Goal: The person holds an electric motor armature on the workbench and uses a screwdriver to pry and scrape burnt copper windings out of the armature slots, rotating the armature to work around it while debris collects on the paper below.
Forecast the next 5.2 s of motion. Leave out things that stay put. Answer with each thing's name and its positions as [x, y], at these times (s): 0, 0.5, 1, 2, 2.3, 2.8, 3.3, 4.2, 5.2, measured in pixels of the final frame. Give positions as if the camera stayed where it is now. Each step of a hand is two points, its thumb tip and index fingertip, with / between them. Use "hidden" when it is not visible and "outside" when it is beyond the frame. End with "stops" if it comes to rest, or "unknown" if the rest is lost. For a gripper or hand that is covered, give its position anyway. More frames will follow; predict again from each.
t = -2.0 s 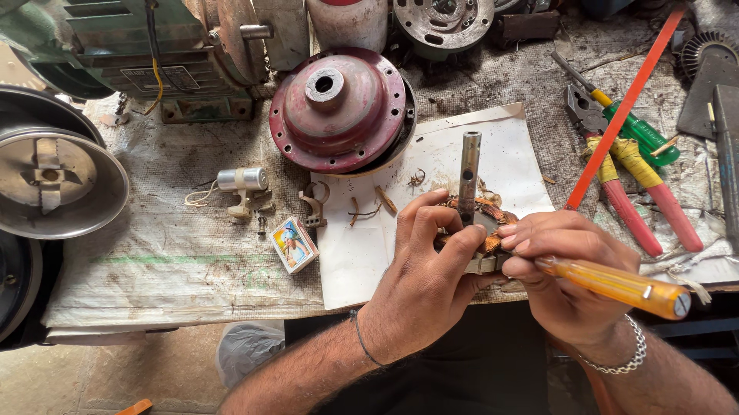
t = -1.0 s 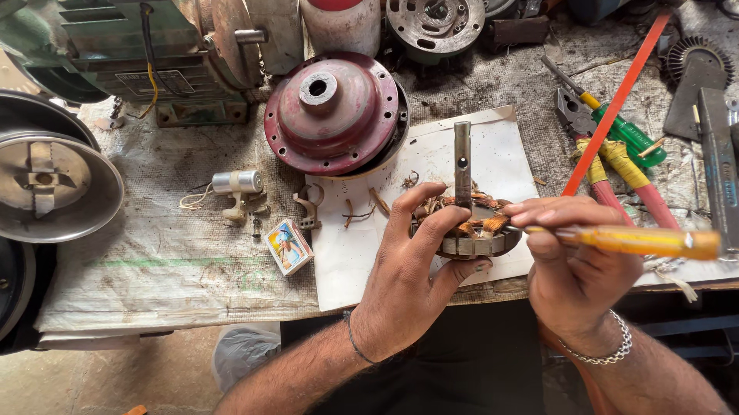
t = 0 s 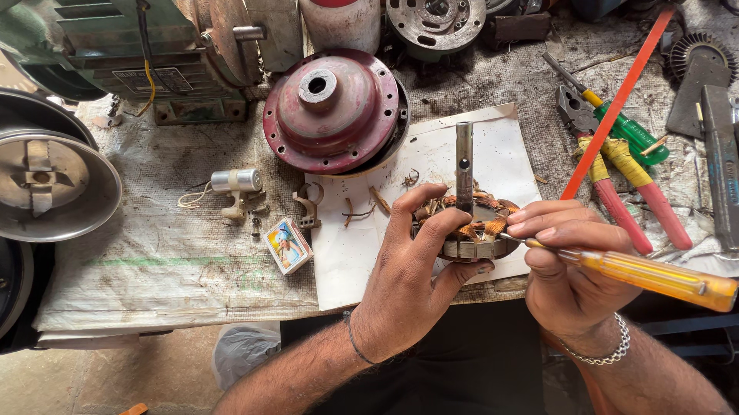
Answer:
yellow-handled screwdriver: [624, 267] [625, 255] [624, 251] [622, 259] [609, 284] [603, 289] [598, 292] [625, 249] [606, 270]
left hand: [481, 267]/[466, 214] [480, 268]/[466, 214] [479, 270]/[467, 218] [480, 272]/[468, 219] [478, 269]/[466, 216] [476, 270]/[470, 221] [474, 267]/[467, 220] [479, 268]/[456, 210] [477, 283]/[470, 234]
right hand: [533, 247]/[555, 229] [552, 252]/[569, 229] [556, 251]/[568, 229] [541, 244]/[565, 231] [522, 259]/[548, 237] [510, 267]/[539, 239] [503, 266]/[532, 240] [542, 244]/[555, 230] [521, 259]/[535, 239]

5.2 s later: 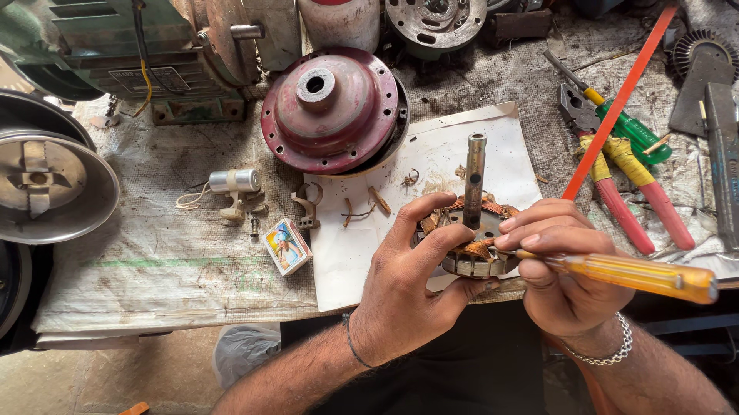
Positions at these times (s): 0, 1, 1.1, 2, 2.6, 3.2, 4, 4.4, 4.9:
motor armature with copper windings: [471, 232] [474, 234] [474, 234] [479, 228] [483, 221] [456, 214] [462, 220] stops
yellow-handled screwdriver: [608, 270] [580, 305] [564, 321] [587, 266] [637, 250] [627, 277] [624, 265] [624, 257] [587, 304]
left hand: [478, 283]/[471, 234] [484, 289]/[483, 234] [489, 292]/[484, 234] [479, 275]/[480, 224] [463, 269]/[485, 215] [455, 257]/[462, 208] [459, 267]/[475, 217] [458, 267]/[480, 218] [466, 265]/[480, 211]
right hand: [522, 259]/[537, 238] [506, 265]/[529, 251] [499, 271]/[526, 259] [506, 242]/[524, 225] [569, 245]/[578, 222] [551, 265]/[574, 233] [543, 253]/[556, 227] [553, 256]/[562, 224] [503, 262]/[536, 240]

